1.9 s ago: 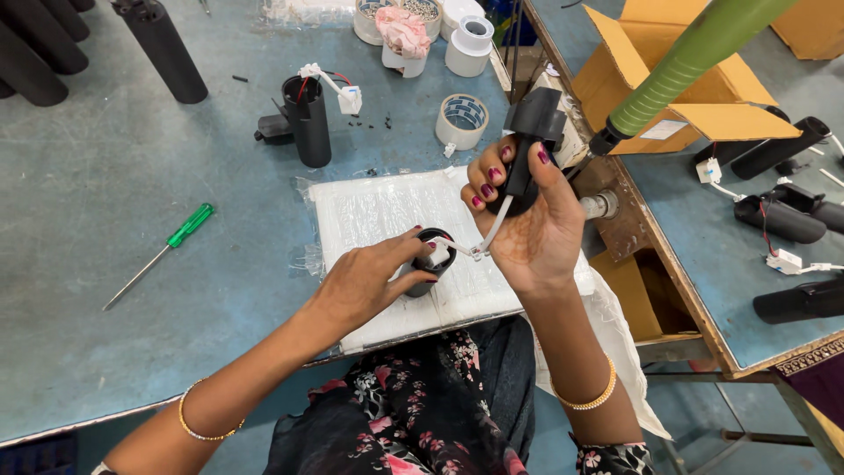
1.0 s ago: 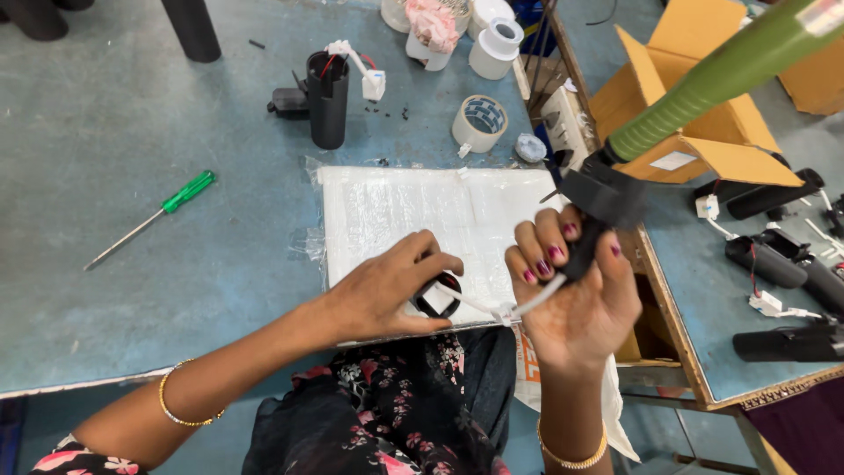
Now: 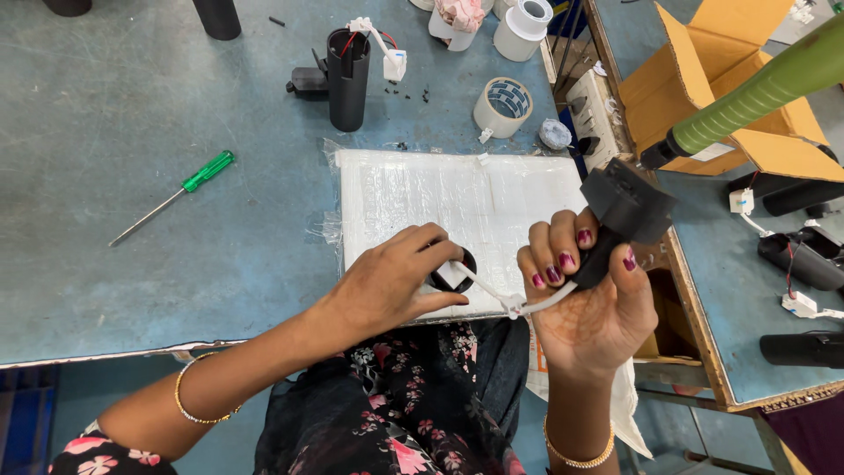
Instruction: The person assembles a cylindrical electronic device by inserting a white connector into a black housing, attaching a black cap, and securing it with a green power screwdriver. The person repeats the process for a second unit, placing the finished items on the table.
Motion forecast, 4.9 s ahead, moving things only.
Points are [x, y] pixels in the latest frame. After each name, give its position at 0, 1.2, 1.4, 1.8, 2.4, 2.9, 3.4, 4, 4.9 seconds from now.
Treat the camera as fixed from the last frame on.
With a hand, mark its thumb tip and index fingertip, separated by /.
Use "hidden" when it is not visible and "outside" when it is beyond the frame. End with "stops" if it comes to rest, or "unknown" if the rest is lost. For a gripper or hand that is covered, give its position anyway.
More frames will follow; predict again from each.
black cylindrical housing: [450, 272] [446, 250] [446, 252] [444, 255] [441, 253] [444, 251] [465, 254] [477, 234] [486, 218]
black cap with hinged bracket: [613, 227] [581, 167] [566, 163] [573, 165] [575, 166] [576, 170] [588, 173] [607, 194] [555, 188]
white connector with cable: [452, 274] [462, 243] [477, 245] [482, 244] [477, 234] [477, 232] [481, 241] [486, 237] [481, 215]
left hand: [460, 302]/[454, 260] [454, 243]/[477, 230] [450, 245]/[468, 239] [445, 243]/[448, 234] [434, 248]/[450, 234] [458, 264]/[484, 210] [487, 283]/[471, 207] [502, 251]/[489, 205] [524, 211]/[525, 191]
right hand: [629, 251]/[591, 263] [595, 178]/[565, 183] [574, 168]/[549, 173] [580, 168]/[556, 173] [584, 166]/[564, 164] [575, 168]/[556, 162] [594, 167]/[573, 159] [613, 197]/[593, 181] [492, 233]/[541, 183]

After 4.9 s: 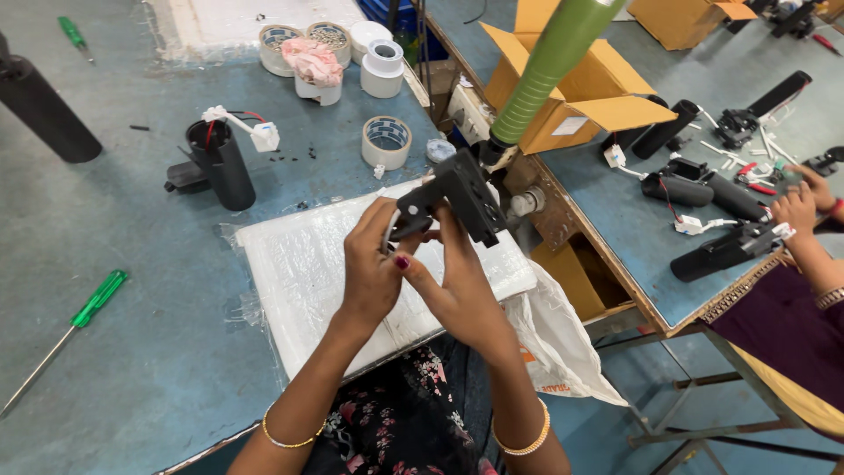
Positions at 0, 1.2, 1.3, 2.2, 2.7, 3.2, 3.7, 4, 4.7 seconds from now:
black cylindrical housing: [393, 245] [380, 276] [381, 277] [384, 277] [388, 275] [381, 281] [381, 281] [381, 279] [384, 274]
black cap with hinged bracket: [446, 197] [510, 222] [509, 219] [480, 233] [492, 248] [454, 244] [437, 237] [434, 236] [421, 249]
white connector with cable: [388, 244] [402, 253] [401, 252] [389, 246] [400, 251] [388, 267] [383, 259] [382, 255] hidden
left hand: [426, 227]/[420, 208] [395, 260]/[400, 232] [392, 256]/[398, 231] [387, 254]/[391, 235] [390, 249]/[396, 242] [376, 254]/[380, 249] [372, 247]/[385, 237] [377, 244]/[382, 241] [377, 237]/[383, 232]
right hand: [403, 258]/[434, 196] [513, 227]/[511, 208] [515, 218]/[509, 204] [475, 232]/[483, 222] [485, 241]/[492, 229] [450, 235]/[459, 232] [435, 229]/[442, 224] [430, 235]/[441, 226] [411, 256]/[437, 239]

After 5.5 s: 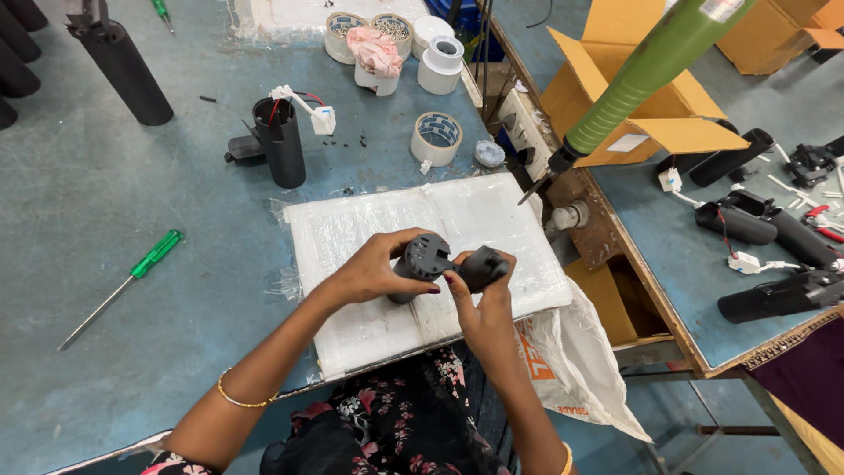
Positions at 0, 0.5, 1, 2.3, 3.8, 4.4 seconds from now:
black cylindrical housing: [411, 274] [407, 275] [409, 276] [400, 295] [381, 294] [365, 272]
black cap with hinged bracket: [456, 264] [450, 267] [452, 264] [424, 259] [385, 241] [374, 217]
left hand: [435, 294]/[442, 247] [418, 261]/[437, 252] [414, 251]/[429, 249] [411, 275]/[405, 243] [405, 254]/[413, 252] [384, 235]/[404, 229]
right hand: [447, 276]/[478, 259] [444, 283]/[468, 263] [447, 278]/[467, 255] [422, 278]/[423, 242] [315, 193]/[282, 187] [316, 179]/[312, 179]

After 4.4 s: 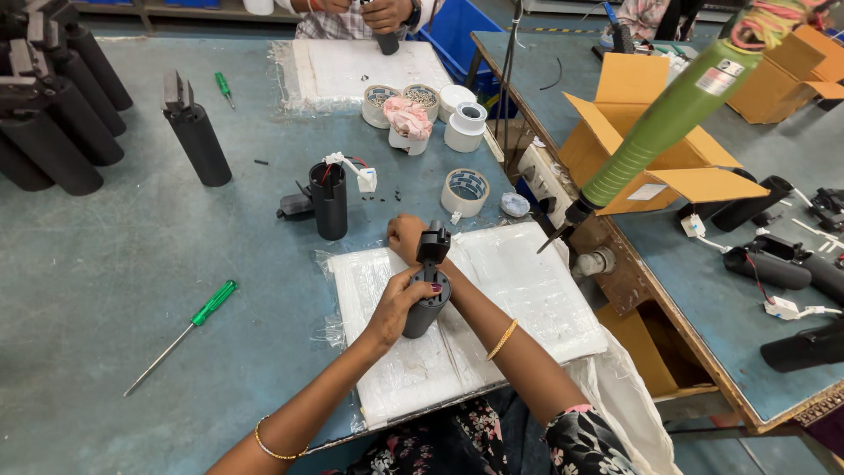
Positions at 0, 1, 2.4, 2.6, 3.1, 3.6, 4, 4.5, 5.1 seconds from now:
black cylindrical housing: [423, 311] [428, 306] [435, 302] stops
black cap with hinged bracket: [431, 260] [441, 262] [446, 259] [448, 259] [447, 259] [448, 258] [451, 256] stops
small screw: hidden hidden hidden hidden [487, 277] [497, 281] [456, 296] stops
right hand: [373, 227]/[369, 227] [473, 282]/[471, 273] [470, 290]/[466, 279] [470, 287]/[465, 274] [506, 262]/[499, 252] [496, 285]/[498, 279] [468, 306]/[464, 294] [460, 308]/[454, 293] [461, 306]/[456, 292]

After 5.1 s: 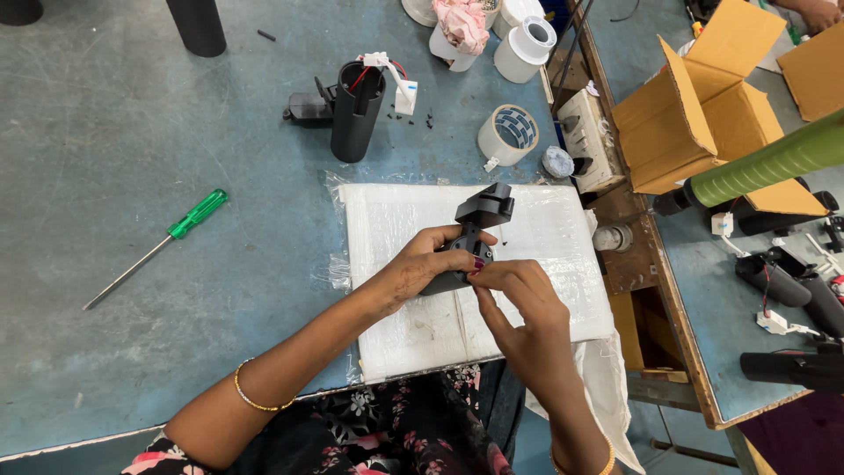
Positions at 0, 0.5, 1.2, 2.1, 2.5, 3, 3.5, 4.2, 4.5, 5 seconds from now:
green power screwdriver: [768, 164] [768, 164] [768, 164] [768, 164] [768, 164] [768, 164] [768, 164] [768, 164] [768, 164] [812, 165]
small screw: [505, 243] [505, 243] [505, 243] [529, 235] [465, 242] [460, 242] [466, 239] [464, 242] hidden hidden
right hand: [478, 290]/[477, 276] [477, 289]/[471, 272] [512, 242]/[509, 226] [537, 240]/[556, 215] [475, 249]/[474, 192] [469, 246]/[437, 184] [479, 235]/[432, 195] [472, 248]/[434, 202] [589, 175]/[609, 127] outside/[794, 152]

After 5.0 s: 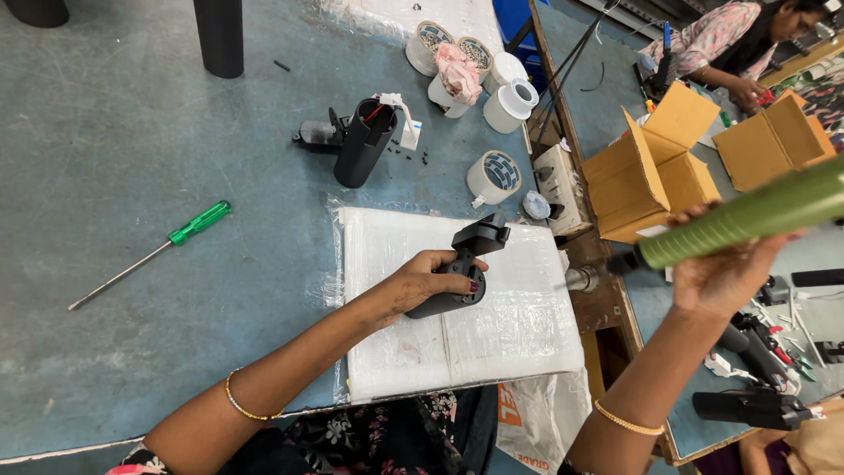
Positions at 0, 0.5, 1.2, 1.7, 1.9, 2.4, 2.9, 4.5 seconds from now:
green power screwdriver: [745, 219] [749, 270] [685, 205] [680, 203] [662, 191] [683, 184] [699, 207] [670, 301]
right hand: [802, 239]/[730, 210] [843, 242]/[800, 231] outside/[699, 185] [833, 260]/[684, 187] [812, 244]/[660, 184] outside/[692, 171] outside/[702, 198] [753, 298]/[737, 295]

